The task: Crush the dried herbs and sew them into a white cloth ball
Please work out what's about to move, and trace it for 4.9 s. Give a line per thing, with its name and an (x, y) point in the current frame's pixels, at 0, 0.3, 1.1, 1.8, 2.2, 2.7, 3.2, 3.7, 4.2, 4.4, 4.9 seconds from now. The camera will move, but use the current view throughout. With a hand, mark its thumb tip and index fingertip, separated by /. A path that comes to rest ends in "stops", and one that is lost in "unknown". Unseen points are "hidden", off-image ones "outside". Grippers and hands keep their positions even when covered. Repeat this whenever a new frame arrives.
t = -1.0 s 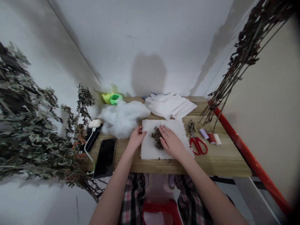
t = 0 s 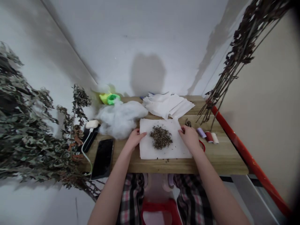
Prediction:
left hand: (148, 132)/(144, 131) (142, 130)/(143, 132) (145, 129)/(144, 131) (143, 129)/(142, 131) (149, 130)/(148, 129) (147, 127)/(146, 127) (148, 126)/(153, 125) (150, 126)/(155, 126) (153, 126)/(153, 127) (153, 126)/(153, 127) (155, 125)/(156, 126)
right hand: (181, 130)/(181, 130) (183, 128)/(183, 131) (183, 129)/(183, 130) (179, 130)/(179, 131) (176, 132)/(178, 133) (175, 130)/(176, 131) (172, 127)/(172, 129) (170, 126)/(170, 130) (169, 126)/(168, 129) (169, 126)/(168, 128) (166, 125)/(165, 127)

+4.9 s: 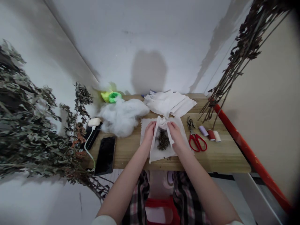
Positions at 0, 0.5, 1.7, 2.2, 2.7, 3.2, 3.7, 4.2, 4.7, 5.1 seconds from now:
white tissue sheet: (162, 139) (163, 139) (161, 130) (165, 130) (162, 129) (162, 130) (162, 131) (162, 131) (164, 131) (166, 132)
pile of crushed dried herbs: (163, 140) (164, 140) (161, 127) (164, 126) (162, 125) (162, 125) hidden hidden hidden hidden
left hand: (156, 123)/(157, 124) (161, 124)/(161, 124) (148, 123)/(149, 120) (151, 125)/(151, 124) (151, 125)/(151, 124) unknown
right hand: (168, 123)/(167, 125) (166, 122)/(166, 124) (161, 144)/(166, 132) (162, 135)/(176, 122) (169, 132)/(168, 124) (168, 131)/(168, 129) (169, 131)/(168, 130) (169, 130)/(164, 127) (168, 129)/(165, 129) (172, 126)/(168, 129)

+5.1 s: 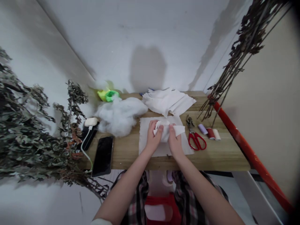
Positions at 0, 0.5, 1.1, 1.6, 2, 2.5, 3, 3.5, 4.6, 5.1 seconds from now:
left hand: (162, 126)/(162, 123) (163, 129)/(163, 123) (167, 127)/(171, 126) (166, 126)/(165, 130) (161, 124)/(159, 119) (163, 125)/(164, 118) (159, 126)/(162, 127) (158, 124)/(163, 123) (172, 134)/(159, 116) (170, 133)/(167, 118)
right hand: (170, 125)/(167, 128) (167, 124)/(161, 120) (171, 122)/(175, 114) (171, 121)/(169, 118) (166, 124)/(162, 123) (168, 124)/(166, 119) (170, 125)/(164, 116) (162, 129)/(157, 124) (170, 125)/(162, 117) (166, 125)/(162, 116)

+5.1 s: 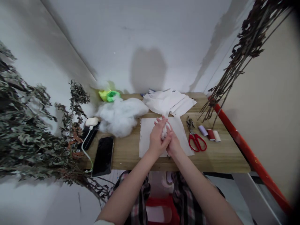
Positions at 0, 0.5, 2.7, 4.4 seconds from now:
left hand: (171, 134)/(168, 119) (165, 128)/(168, 128) unknown
right hand: (167, 126)/(163, 117) (170, 126)/(164, 118) (155, 131)/(151, 132) (171, 123)/(163, 126)

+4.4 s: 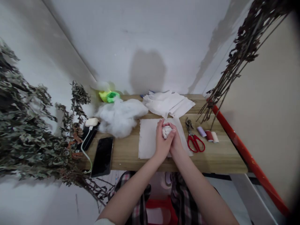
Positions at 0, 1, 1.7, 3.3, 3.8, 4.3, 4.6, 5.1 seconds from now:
white tissue sheet: (167, 131) (160, 134) (159, 139) (154, 130) (161, 131) (168, 129) (167, 126) (158, 130)
left hand: (173, 131)/(164, 121) (158, 127)/(162, 122) (154, 126)/(166, 124) (150, 123)/(152, 122) (159, 124)/(163, 122) unknown
right hand: (170, 124)/(162, 127) (155, 134)/(153, 126) (154, 135)/(152, 137) (166, 129)/(163, 120) (156, 132)/(157, 123) (164, 128)/(166, 123) (163, 125)/(165, 121) (157, 132)/(154, 126)

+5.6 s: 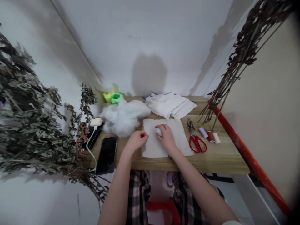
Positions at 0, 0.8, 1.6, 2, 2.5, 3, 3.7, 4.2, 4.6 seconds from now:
white tissue sheet: (166, 137) (168, 136) (169, 136) (171, 136) (171, 137) (171, 137) (172, 134) (171, 132) (171, 130)
left hand: (148, 136)/(145, 141) (155, 126)/(157, 129) (160, 132)/(161, 127) (161, 132)/(161, 127) (160, 133)/(162, 127) (160, 136)/(164, 128) (162, 131)/(160, 128) (157, 129)/(155, 125) (160, 133)/(156, 130)
right hand: (159, 134)/(155, 127) (159, 135)/(158, 125) (170, 140)/(169, 128) (173, 160)/(165, 152) (178, 176)/(167, 166) (169, 173)/(160, 162) (170, 158)/(168, 148) (178, 141)/(170, 130) (183, 131)/(180, 125)

